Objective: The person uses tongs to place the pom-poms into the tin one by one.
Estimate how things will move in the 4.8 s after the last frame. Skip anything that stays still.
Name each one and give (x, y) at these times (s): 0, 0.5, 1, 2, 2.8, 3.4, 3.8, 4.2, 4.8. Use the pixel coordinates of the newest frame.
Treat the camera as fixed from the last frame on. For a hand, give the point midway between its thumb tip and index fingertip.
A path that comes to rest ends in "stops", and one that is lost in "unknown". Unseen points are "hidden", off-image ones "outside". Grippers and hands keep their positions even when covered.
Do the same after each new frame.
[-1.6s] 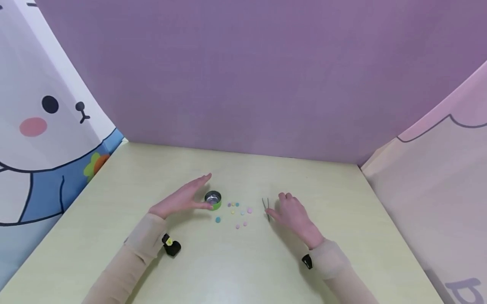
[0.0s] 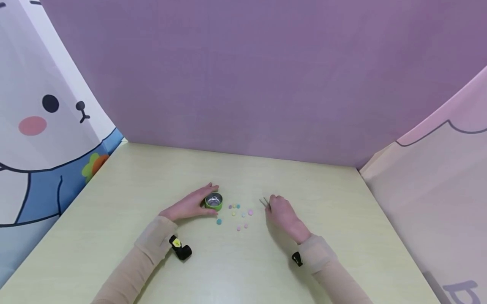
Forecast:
metal tongs: (268, 205) (267, 204) (265, 203) (260, 211) (260, 213) (254, 205) (239, 199) (231, 198) (227, 198)
pink pom-pom: (250, 212) (250, 212) (250, 212) (250, 212) (251, 212) (246, 205) (231, 199) (223, 197) (219, 197)
right hand: (268, 210) (267, 207) (266, 206) (260, 214) (261, 215) (253, 206) (239, 201) (231, 199) (226, 199)

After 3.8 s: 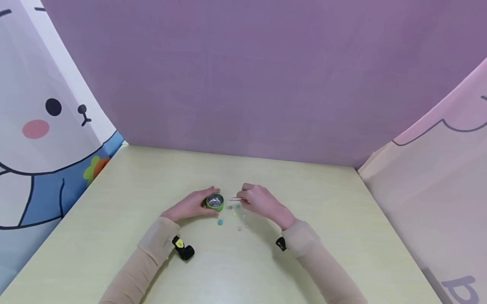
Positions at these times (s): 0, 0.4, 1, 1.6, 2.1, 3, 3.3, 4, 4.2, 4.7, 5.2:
metal tongs: (240, 199) (232, 198) (228, 198) (226, 199) (226, 199) (233, 196) (239, 197) (248, 203) stops
pink pom-pom: (231, 199) (223, 197) (219, 198) (217, 200) (216, 202) hidden hidden hidden hidden hidden hidden
right hand: (239, 201) (231, 199) (227, 199) (226, 200) (225, 201) (231, 199) (239, 199) (248, 205) stops

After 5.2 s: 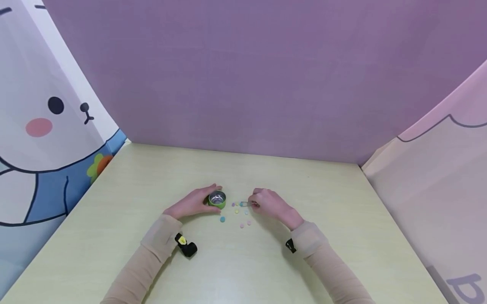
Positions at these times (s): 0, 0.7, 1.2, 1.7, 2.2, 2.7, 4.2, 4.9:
metal tongs: (250, 203) (250, 203) (250, 204) (250, 203) (250, 201) (247, 197) (235, 194) (231, 194)
small teal pom-pom: (242, 204) (242, 204) (241, 204) (242, 204) (241, 201) (239, 198) (226, 194) (222, 195)
right hand: (252, 206) (250, 205) (251, 206) (251, 205) (250, 202) (248, 199) (235, 194) (231, 195)

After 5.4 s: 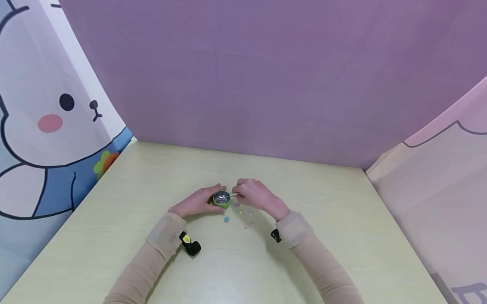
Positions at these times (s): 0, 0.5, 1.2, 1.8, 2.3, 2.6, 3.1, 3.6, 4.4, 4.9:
metal tongs: (234, 194) (234, 195) (238, 195) (246, 197) (250, 200) stops
right hand: (236, 196) (236, 196) (240, 197) (246, 199) (252, 202) stops

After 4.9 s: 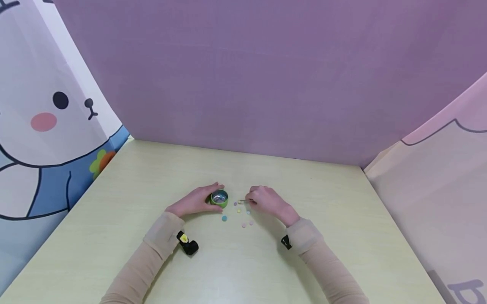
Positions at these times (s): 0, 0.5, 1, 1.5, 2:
small yellow pom-pom: (239, 203) (239, 203) (240, 202) (237, 197) (233, 194)
right hand: (249, 202) (248, 203) (249, 201) (247, 198) (243, 194)

